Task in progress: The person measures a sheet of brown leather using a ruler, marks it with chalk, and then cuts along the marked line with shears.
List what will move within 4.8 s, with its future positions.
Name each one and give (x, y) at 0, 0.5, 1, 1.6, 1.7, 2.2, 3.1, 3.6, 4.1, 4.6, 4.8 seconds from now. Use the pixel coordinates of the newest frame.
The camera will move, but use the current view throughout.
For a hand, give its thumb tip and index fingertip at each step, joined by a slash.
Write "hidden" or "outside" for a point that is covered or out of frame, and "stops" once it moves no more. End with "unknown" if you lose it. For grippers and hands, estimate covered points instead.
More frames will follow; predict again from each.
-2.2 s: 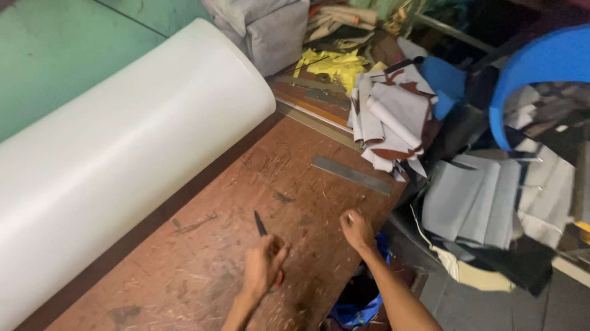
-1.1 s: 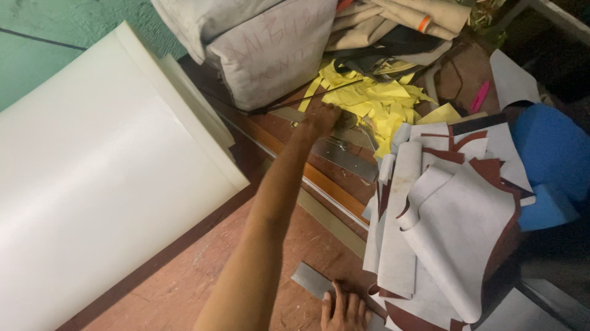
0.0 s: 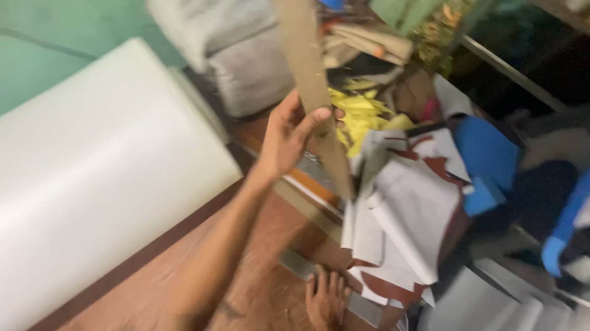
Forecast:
long beige ruler strip: (313, 92) hidden hidden hidden hidden hidden outside outside outside outside outside
left hand: (327, 125)/(328, 116) outside outside outside outside outside outside outside outside outside outside
right hand: (314, 275)/(323, 264) (420, 260)/(429, 249) outside outside outside outside outside outside outside outside outside

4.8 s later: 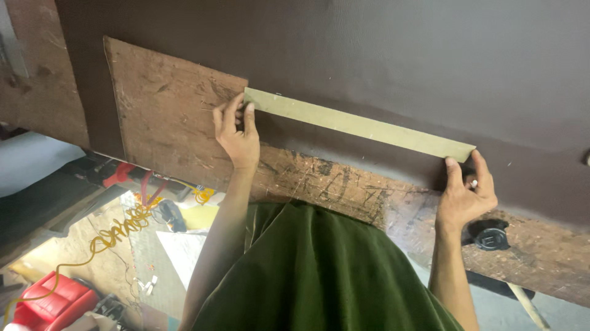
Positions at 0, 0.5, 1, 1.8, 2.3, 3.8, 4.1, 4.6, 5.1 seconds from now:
long beige ruler strip: (360, 126) (352, 121) (346, 124) (351, 124) (349, 124) (318, 113) (318, 114) (332, 119) (326, 118)
white chalk stick: (474, 184) (466, 178) (463, 181) (468, 180) (465, 180) (382, 117) (379, 118) (236, 78) (440, 134)
left hand: (250, 107)/(241, 96) (247, 104)/(240, 92) (245, 106)/(240, 94) (245, 108)/(237, 96) (246, 106)/(238, 94) (293, 107)/(239, 90) (296, 109)/(242, 91) (278, 113)/(245, 86) (290, 116)/(236, 89)
right hand: (449, 162)/(472, 153) (441, 158)/(468, 147) (439, 162)/(461, 149) (443, 160)/(465, 148) (441, 160)/(463, 149) (387, 122)/(389, 113) (387, 122)/(386, 113) (244, 77)/(247, 77) (441, 136)/(446, 133)

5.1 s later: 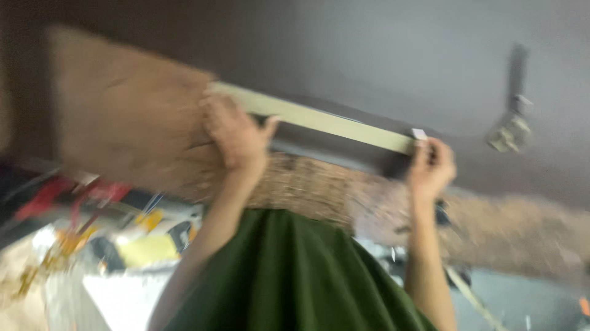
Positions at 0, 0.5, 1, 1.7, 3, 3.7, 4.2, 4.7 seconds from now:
long beige ruler strip: (315, 120) (350, 129) (370, 134) (373, 135) (369, 128) (358, 122) stops
white chalk stick: (419, 135) (438, 154) (452, 162) (453, 164) (352, 112) (437, 136) (440, 136) (415, 182)
black tape measure: (442, 213) (442, 213) (442, 213) (442, 213) (442, 213) (442, 213) (442, 213) (414, 214)
left hand: (280, 118)/(224, 89) (283, 123)/(260, 97) (291, 123)/(276, 95) (293, 123)/(278, 94) (345, 152)/(348, 126) (345, 154)/(351, 121) (344, 153)/(351, 120) (314, 124)/(339, 108)
right hand: (420, 137)/(424, 135) (438, 160)/(439, 155) (452, 168)/(450, 163) (453, 171)/(452, 165) (356, 116)/(358, 108) (440, 141)/(439, 134) (444, 140)/(445, 133) (421, 187)/(424, 185)

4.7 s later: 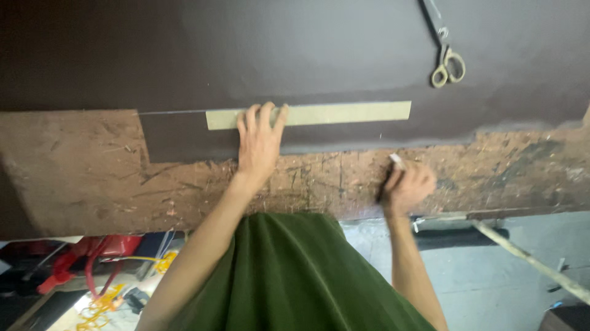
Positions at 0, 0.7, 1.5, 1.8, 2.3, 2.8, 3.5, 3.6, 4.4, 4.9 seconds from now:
long beige ruler strip: (309, 115) (224, 151) (228, 129) (232, 126) (227, 122) (227, 122) (219, 131) (216, 127) (220, 123) (215, 124)
white chalk stick: (396, 160) (292, 201) (272, 213) (266, 208) (255, 207) (252, 207) (260, 208) (258, 199) (246, 198) (236, 170)
black tape measure: (387, 191) (449, 127) stops
left hand: (268, 132)/(285, 110) (215, 126)/(215, 134) (198, 55)/(186, 14) (205, 56)/(198, 14) (204, 55)/(200, 14) (205, 55)/(201, 16) (199, 68)/(183, 19) (205, 86)/(188, 33) (213, 108)/(197, 43) (210, 107)/(194, 43)
right hand: (403, 163)/(408, 160) (294, 202)/(292, 195) (273, 216)/(273, 210) (266, 212)/(265, 206) (256, 211)/(255, 206) (256, 211)/(253, 206) (259, 211)/(263, 204) (257, 206)/(261, 200) (249, 204)/(251, 200) (238, 176)/(242, 167)

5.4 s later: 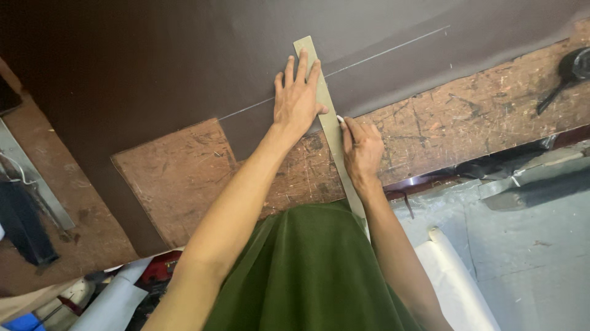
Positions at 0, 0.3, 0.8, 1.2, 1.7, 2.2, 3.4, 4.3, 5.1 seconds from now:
long beige ruler strip: (331, 127) (327, 130) (333, 133) (343, 134) (383, 125) (402, 112) (409, 109) (398, 102) (397, 116)
white chalk stick: (341, 120) (331, 92) (336, 97) (375, 204) (407, 204) (411, 202) (415, 202) (390, 58) (421, 189)
left hand: (325, 114)/(315, 62) (324, 113)/(317, 63) (328, 116)/(322, 67) (334, 117)/(325, 66) (372, 112)/(365, 64) (381, 106)/(374, 55) (386, 107)/(375, 55) (381, 109)/(377, 59) (385, 114)/(380, 66)
right hand: (344, 124)/(346, 119) (334, 97)/(335, 93) (343, 108)/(345, 110) (381, 207)/(378, 206) (413, 210)/(407, 205) (418, 207)/(411, 202) (422, 207)/(415, 202) (396, 61)/(397, 55) (429, 188)/(431, 190)

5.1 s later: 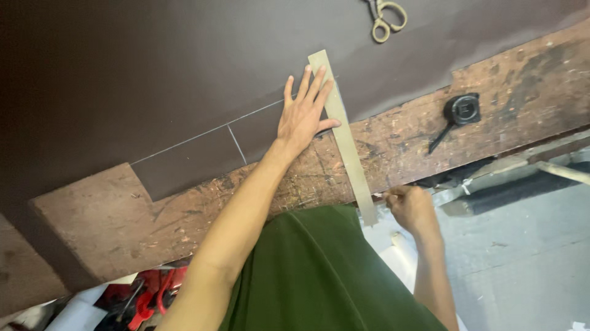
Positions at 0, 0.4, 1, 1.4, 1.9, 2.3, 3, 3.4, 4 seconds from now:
long beige ruler strip: (344, 138) (333, 144) (280, 196) (209, 215) (142, 223) (62, 167) (26, 180) stops
white chalk stick: (380, 195) (387, 191) (394, 151) (329, 143) (313, 151) (316, 145) (312, 147) (283, 156) (269, 173)
brass-handled shears: (381, 9) (381, 9) (381, 9) (381, 9) (381, 9) (381, 9) (381, 9) (381, 9) (309, 25)
left hand: (339, 126)/(329, 79) (335, 125)/(328, 80) (273, 189)/(268, 165) (232, 205)/(216, 187) (153, 227)/(141, 211) (105, 225)/(80, 230) (217, 187)/(210, 176) (248, 174)/(246, 166) (257, 170)/(258, 168)
right hand: (387, 194)/(390, 195) (388, 198)/(385, 196) (396, 155)/(395, 151) (329, 146)/(328, 140) (311, 153)/(313, 146) (315, 149)/(316, 142) (312, 154)/(313, 145) (286, 153)/(285, 143) (323, 57)/(326, 46)

